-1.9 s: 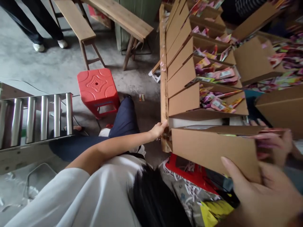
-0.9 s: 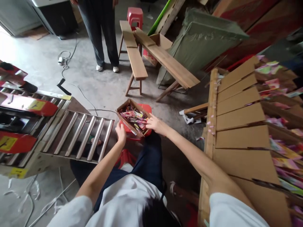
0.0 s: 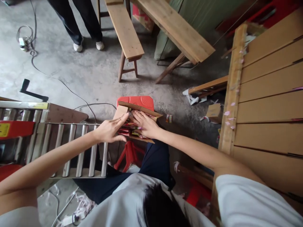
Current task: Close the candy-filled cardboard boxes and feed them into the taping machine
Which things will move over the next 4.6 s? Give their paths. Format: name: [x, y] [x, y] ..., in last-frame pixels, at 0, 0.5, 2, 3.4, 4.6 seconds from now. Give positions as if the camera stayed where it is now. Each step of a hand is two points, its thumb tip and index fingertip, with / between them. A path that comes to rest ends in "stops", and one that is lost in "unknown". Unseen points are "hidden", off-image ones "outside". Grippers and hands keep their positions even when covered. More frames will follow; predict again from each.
candy-filled cardboard box: [136, 123] [138, 124] [132, 122] [66, 150] outside
left hand: [127, 140]/[128, 114] [128, 130]/[126, 123] [105, 124]/[104, 120] [120, 155]/[112, 147] [113, 169]/[116, 164]
right hand: [134, 131]/[129, 118] [150, 139]/[144, 128] [137, 138]/[136, 119] [82, 157]/[68, 142] [44, 172]/[34, 159]

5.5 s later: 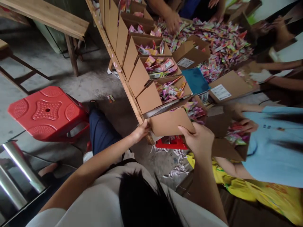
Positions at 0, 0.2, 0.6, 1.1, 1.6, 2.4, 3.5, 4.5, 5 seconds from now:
candy-filled cardboard box: [175, 120] [185, 132] [134, 125] [48, 116] [55, 118] [55, 121] [3, 165] outside outside
left hand: [144, 118]/[151, 122] [145, 123]/[160, 132] [98, 133]/[120, 132] outside/[1, 120] [13, 134]/[22, 115] [34, 117]/[34, 111] outside outside [32, 192]/[42, 184]
right hand: [177, 125]/[186, 133] [198, 155]/[214, 168] [133, 175]/[135, 169] [66, 112]/[71, 116] [43, 129]/[36, 120] [45, 130]/[41, 106] outside outside outside

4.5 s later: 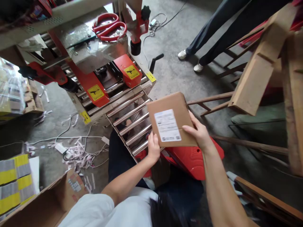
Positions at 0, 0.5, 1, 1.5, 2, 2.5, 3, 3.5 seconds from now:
candy-filled cardboard box: [171, 121] [119, 79] hidden hidden hidden hidden hidden hidden
candy-filled cardboard box: outside outside outside outside outside [216, 162] [216, 169] [231, 174]
left hand: [157, 133]/[159, 128] [151, 159]/[153, 160] [189, 198]/[181, 184] outside outside [196, 138]/[197, 136] [209, 162]/[209, 161] [208, 165]/[205, 157]
right hand: [178, 127]/[181, 112] [121, 101]/[128, 84] outside unknown

